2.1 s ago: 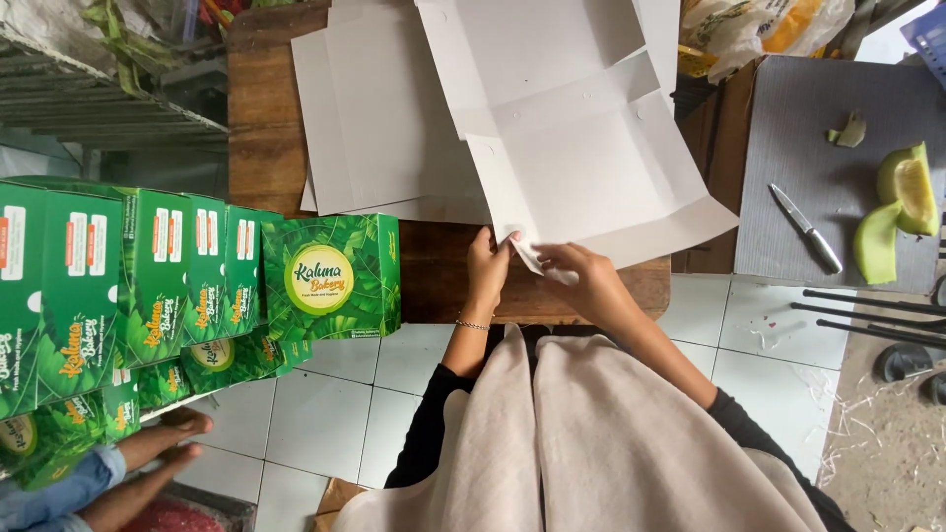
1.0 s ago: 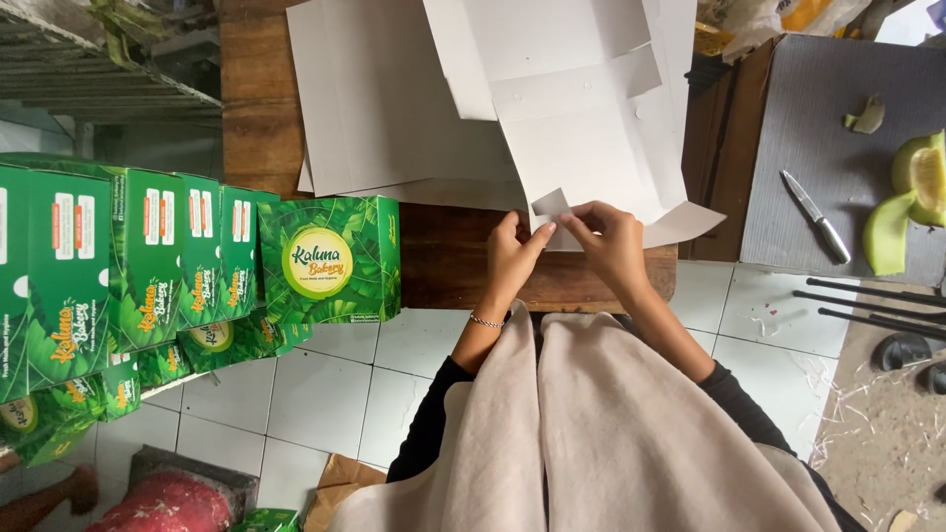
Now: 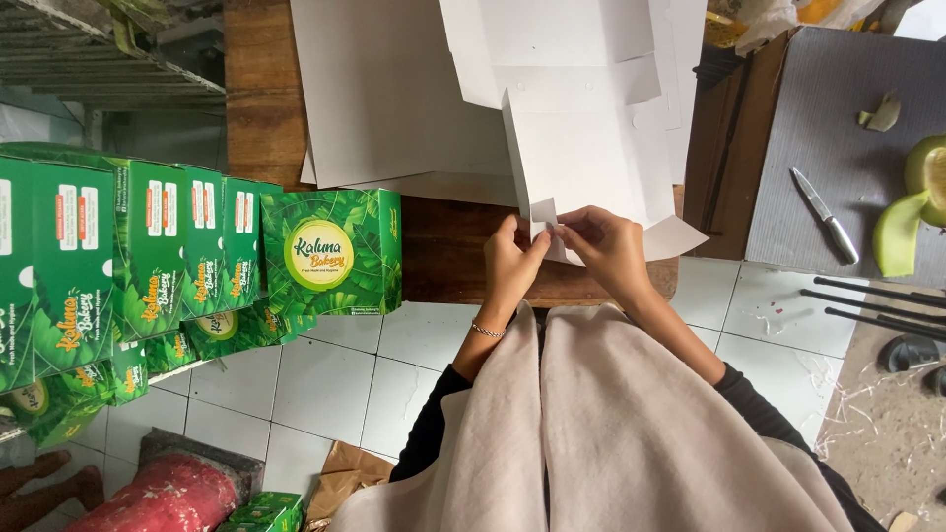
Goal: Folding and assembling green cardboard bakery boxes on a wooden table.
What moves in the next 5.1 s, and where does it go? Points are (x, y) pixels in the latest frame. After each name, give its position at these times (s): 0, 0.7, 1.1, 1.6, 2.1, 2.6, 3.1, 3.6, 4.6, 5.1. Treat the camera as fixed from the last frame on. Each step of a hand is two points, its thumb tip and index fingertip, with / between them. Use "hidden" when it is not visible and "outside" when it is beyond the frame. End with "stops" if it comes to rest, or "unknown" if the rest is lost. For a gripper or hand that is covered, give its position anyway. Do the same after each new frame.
green and white foldable cardboard bakery box: (568, 109) (561, 117) (557, 127) (546, 135) (526, 133) (528, 131) (523, 131) (522, 134) (524, 139) (553, 128)
left hand: (548, 231)/(538, 226) (543, 248)/(513, 237) (515, 247)/(501, 242) (495, 252)/(484, 247) (492, 245)/(474, 220) (557, 249)/(543, 247) (537, 234)/(533, 225) (535, 252)/(541, 223) (471, 197)/(439, 178) (504, 207)/(493, 194)
right hand: (560, 230)/(560, 224) (540, 235)/(533, 235) (521, 238)/(512, 240) (502, 251)/(497, 253) (622, 219)/(631, 220) (596, 239)/(597, 241) (564, 238)/(580, 222) (554, 236)/(563, 222) (595, 257)/(613, 232) (454, 161)/(498, 151)

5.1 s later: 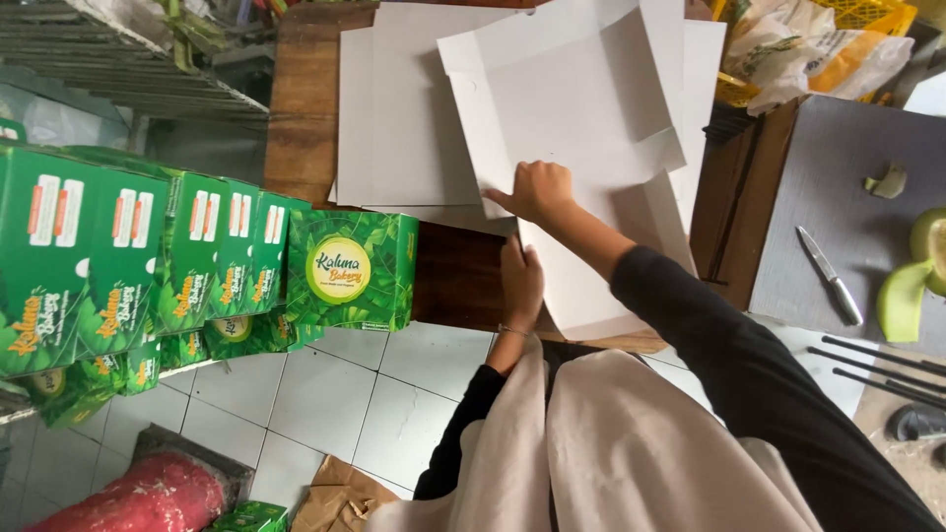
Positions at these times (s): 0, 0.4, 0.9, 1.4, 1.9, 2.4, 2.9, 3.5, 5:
green and white foldable cardboard bakery box: (584, 177) (565, 191) (581, 189) (600, 181) (602, 185) (600, 186) (597, 186) (606, 211) (605, 206)
left hand: (529, 246)/(519, 232) (498, 256)/(500, 255) (532, 247)/(529, 254) (525, 235)/(523, 240) (530, 239)/(522, 241) (521, 241)/(514, 248) (519, 239)/(511, 253) (519, 238)/(513, 244) (512, 239)/(514, 243)
right hand: (486, 199)/(529, 193) (528, 179)/(524, 175) (537, 229)/(531, 221) (546, 232)/(537, 220) (542, 241)/(533, 231) (536, 244)/(527, 233) (537, 243)/(526, 234) (528, 237)/(530, 229) (527, 236)/(529, 231)

